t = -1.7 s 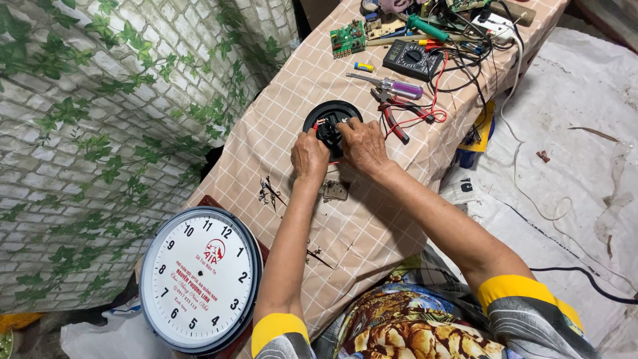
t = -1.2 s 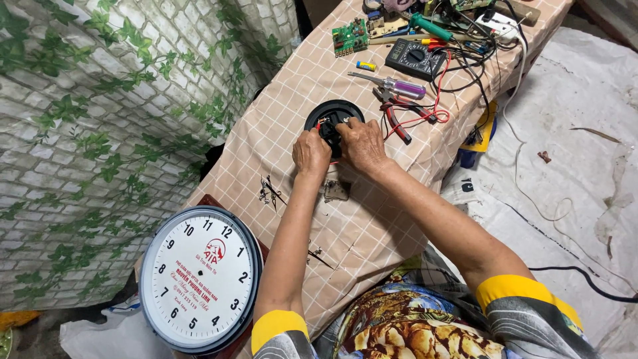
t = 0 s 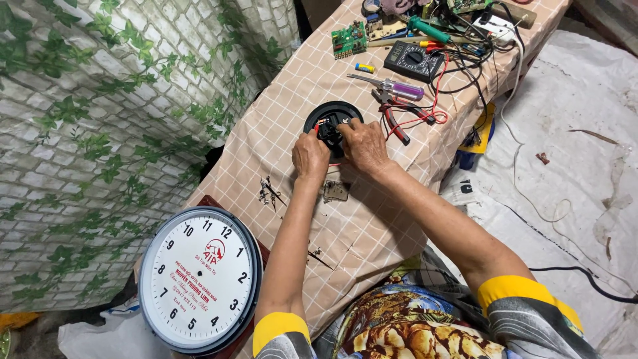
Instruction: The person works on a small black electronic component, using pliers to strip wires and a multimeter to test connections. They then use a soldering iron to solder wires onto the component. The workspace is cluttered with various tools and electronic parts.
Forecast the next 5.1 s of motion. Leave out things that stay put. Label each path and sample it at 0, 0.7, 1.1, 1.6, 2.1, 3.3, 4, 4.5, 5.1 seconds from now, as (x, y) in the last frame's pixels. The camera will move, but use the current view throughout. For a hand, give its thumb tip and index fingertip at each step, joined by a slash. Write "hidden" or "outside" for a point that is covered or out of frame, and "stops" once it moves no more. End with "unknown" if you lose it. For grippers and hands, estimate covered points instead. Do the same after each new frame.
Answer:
red multimeter probe: (316, 130) (318, 130) (318, 129) (311, 128) (334, 118) hidden hidden (397, 23) (397, 23)
black multimeter probe: (336, 122) (337, 122) (335, 124) (344, 124) (359, 127) hidden hidden hidden hidden
left hand: (315, 141)/(315, 136) (318, 143)/(317, 137) (318, 140)/(316, 134) (313, 141)/(314, 132) (346, 120)/(334, 115) (423, 137)/(425, 122) (424, 131)/(430, 116) (369, 81)/(364, 57) (350, 95)/(338, 78)
right hand: (347, 142)/(340, 131) (346, 140)/(340, 133) (345, 140)/(339, 135) (349, 133)/(346, 123) (356, 131)/(355, 121) unknown

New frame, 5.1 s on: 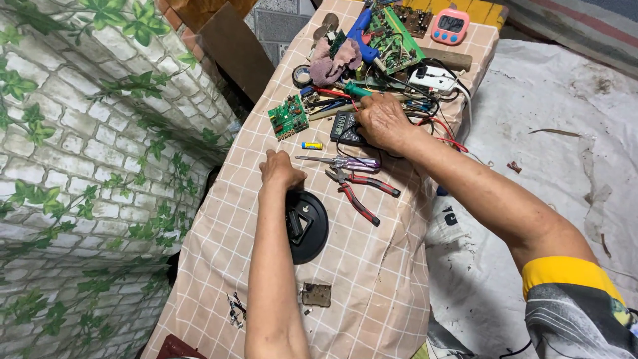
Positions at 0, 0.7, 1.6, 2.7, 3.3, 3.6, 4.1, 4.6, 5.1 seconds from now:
green-handled soldering iron: (358, 92) (358, 92) (358, 92) (358, 92) (358, 92) (358, 92) (358, 92) (372, 91) (388, 96)
right hand: (359, 130)/(362, 123) (359, 127)/(363, 126) (361, 129)/(357, 128) (462, 59)/(455, 57) (421, 66)/(425, 60) (420, 64)/(421, 60) (374, 104)/(381, 97) (379, 101)/(387, 93) (401, 105)/(399, 94)

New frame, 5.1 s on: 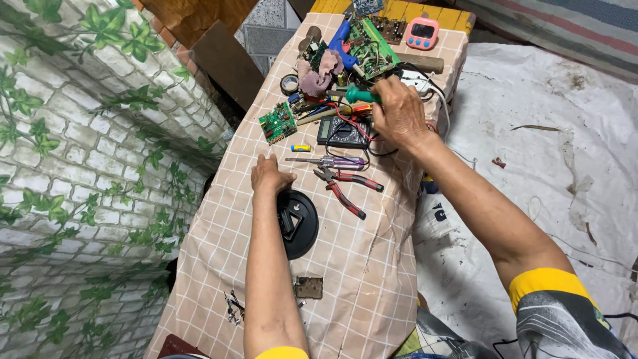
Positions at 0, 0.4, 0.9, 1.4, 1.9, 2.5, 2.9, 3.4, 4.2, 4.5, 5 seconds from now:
green-handled soldering iron: (365, 96) (381, 118) (368, 197) (320, 246) (298, 250) (289, 256) (287, 259) (286, 259) (282, 262) (284, 261) (288, 269)
left hand: (294, 177)/(273, 155) (292, 178)/(271, 156) (277, 205)/(249, 187) (291, 239)/(256, 229) (296, 234)/(261, 229) (293, 237)/(252, 229) (288, 235)/(260, 222) (289, 237)/(260, 225) stops
right hand: (377, 103)/(374, 94) (394, 125)/(397, 116) (384, 198)/(383, 188) (328, 246)/(325, 237) (306, 251)/(301, 245) (299, 256)/(292, 252) (296, 256)/(289, 255) (295, 259)/(288, 258) (285, 265)/(276, 257) (285, 262)/(281, 254) (288, 272)/(281, 261)

